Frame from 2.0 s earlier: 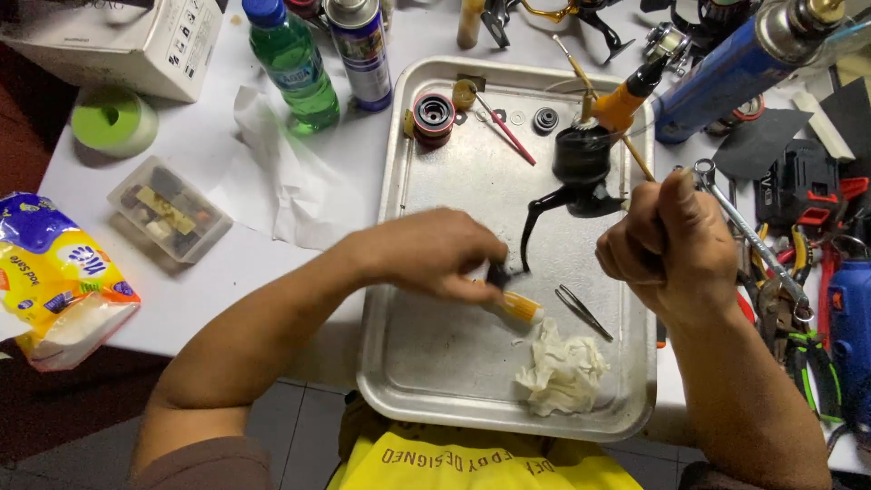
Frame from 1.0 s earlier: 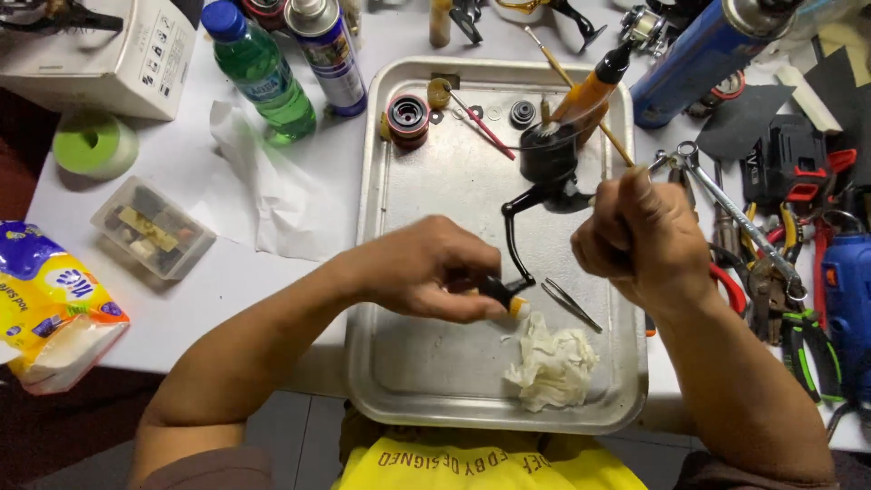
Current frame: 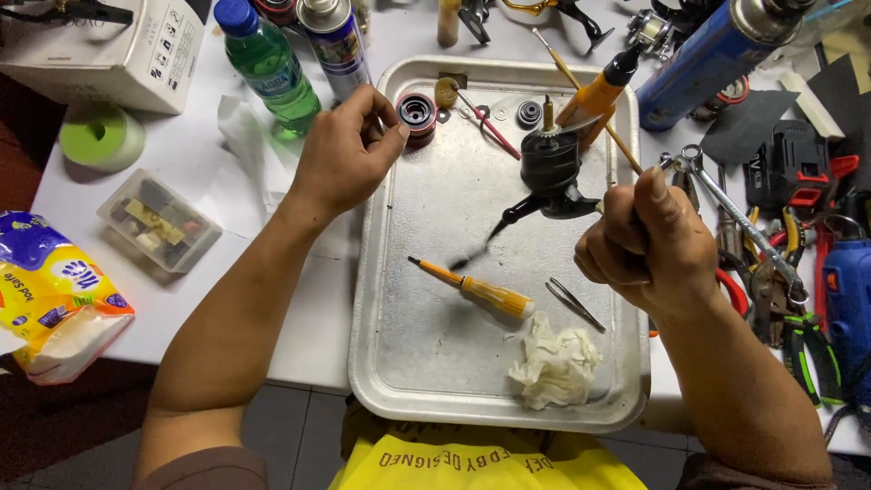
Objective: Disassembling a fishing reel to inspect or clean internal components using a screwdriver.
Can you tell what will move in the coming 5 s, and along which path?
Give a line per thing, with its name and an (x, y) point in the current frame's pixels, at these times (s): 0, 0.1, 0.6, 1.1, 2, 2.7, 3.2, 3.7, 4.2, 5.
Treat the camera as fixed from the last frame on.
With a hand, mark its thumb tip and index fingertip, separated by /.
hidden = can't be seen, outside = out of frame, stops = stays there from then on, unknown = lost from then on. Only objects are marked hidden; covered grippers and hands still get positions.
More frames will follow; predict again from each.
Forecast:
black spinning fishing reel: (553, 181) (546, 185) (497, 190) (474, 176) (513, 183) (489, 203) (450, 228) (451, 303) stops
left hand: (405, 130)/(391, 132) (411, 125)/(396, 132) (486, 218)/(508, 194) (487, 200)/(480, 191) (506, 247)/(451, 219) (512, 292)/(519, 249) (493, 267)/(488, 236) (505, 285)/(489, 261) (510, 295)/(485, 270) (508, 298)/(491, 275)
right hand: (655, 184)/(637, 250) (653, 182)/(641, 252) (626, 153)/(600, 228) (585, 164)/(561, 227) (651, 158)/(636, 233) (596, 155)/(589, 224) (545, 187)/(536, 249) (477, 251)/(479, 286) (474, 261)/(465, 295) (482, 253)/(471, 285)

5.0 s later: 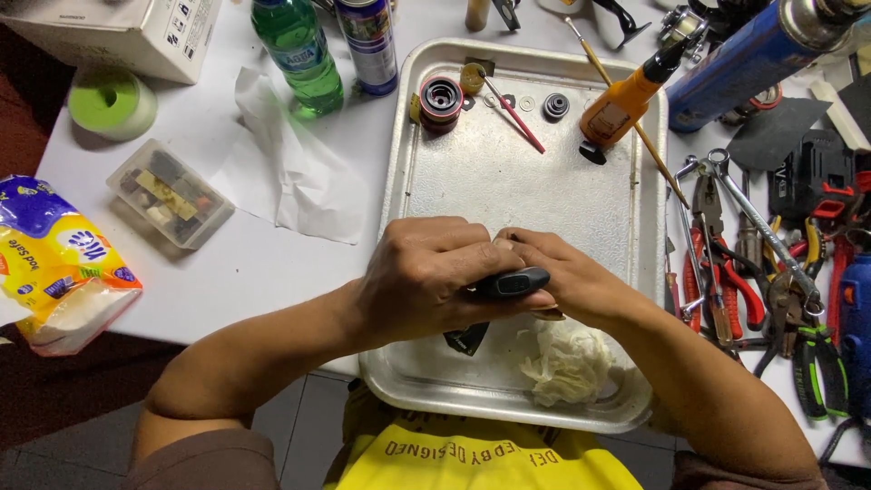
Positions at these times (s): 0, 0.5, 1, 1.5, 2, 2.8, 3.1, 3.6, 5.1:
black spinning fishing reel: (479, 299) (509, 197) (566, 173) (574, 169) (558, 196) (535, 202) (536, 207) (528, 206) (595, 139)
left hand: (540, 294)/(525, 270) (544, 299)/(565, 258) (495, 193)/(509, 175) (460, 133)/(444, 76) (495, 204)/(518, 164) (502, 218)/(516, 198) (502, 221)/(514, 205) (501, 223)/(519, 194) (487, 217)/(472, 205)
right hand: (505, 247)/(490, 278) (584, 178)/(558, 195) (623, 178)/(607, 240) (639, 196)/(630, 246) (723, 214)/(681, 281) (669, 245)/(664, 281) (664, 250)/(662, 285) (646, 257)/(649, 289) (683, 185)/(671, 243)

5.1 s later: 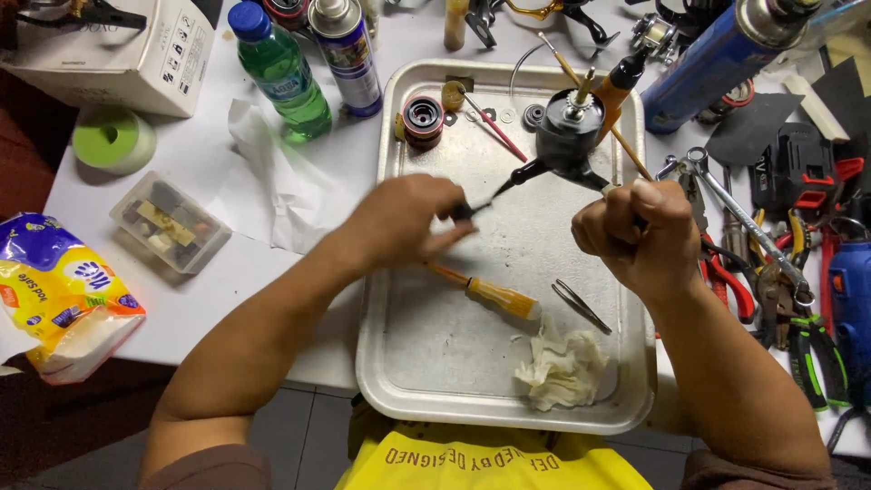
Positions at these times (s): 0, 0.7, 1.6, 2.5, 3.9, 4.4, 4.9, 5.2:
black spinning fishing reel: (565, 147) (549, 159) (565, 165) (549, 165) (555, 161) (565, 163) (555, 163) (547, 165)
left hand: (471, 228)/(456, 217) (432, 152)/(417, 141) (393, 133)/(392, 94) (469, 221)/(482, 220) (489, 295)/(498, 252) (448, 168)/(444, 172) (453, 194)/(452, 180) (439, 149)/(392, 73)
right hand: (648, 187)/(646, 242) (609, 209)/(621, 253) (668, 196)/(644, 257) (614, 189)/(602, 253) (651, 189)/(628, 250) (679, 193)/(650, 255) (652, 198)/(627, 256) (618, 210)/(609, 264)

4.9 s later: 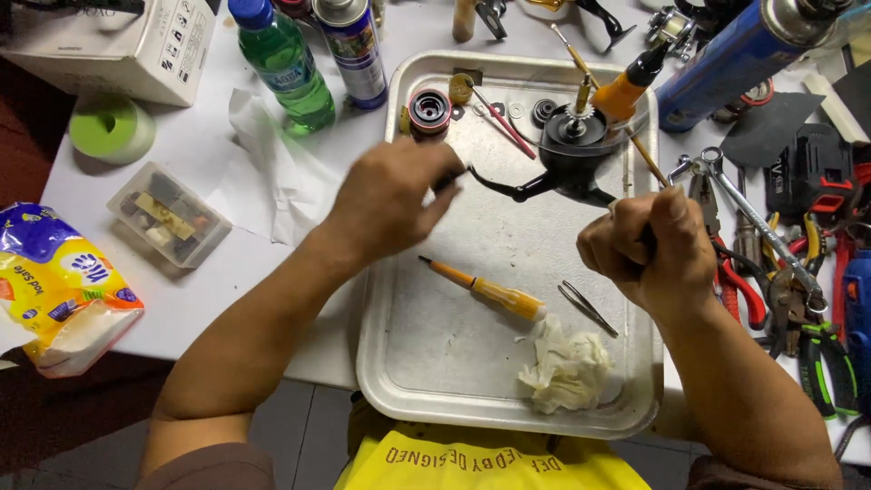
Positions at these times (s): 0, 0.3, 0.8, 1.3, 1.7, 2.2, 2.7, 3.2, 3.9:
black spinning fishing reel: (570, 161) (562, 163) (566, 167) (548, 175) (581, 160) (536, 186) (498, 221) (499, 221) (565, 160)
left hand: (461, 189)/(460, 174) (448, 142)/(401, 61) (391, 134)/(376, 92) (488, 237)/(499, 222) (465, 205)/(460, 188) (476, 240)/(473, 189) (506, 257)/(502, 151) (504, 254)/(505, 157) (510, 252)/(515, 220)
right hand: (674, 201)/(643, 260) (639, 214)/(624, 268) (667, 205)/(643, 264) (651, 194)/(632, 262) (697, 187)/(654, 264) (662, 206)/(637, 276) (627, 218)/(618, 291) (629, 214)/(621, 291) (651, 163)/(627, 239)

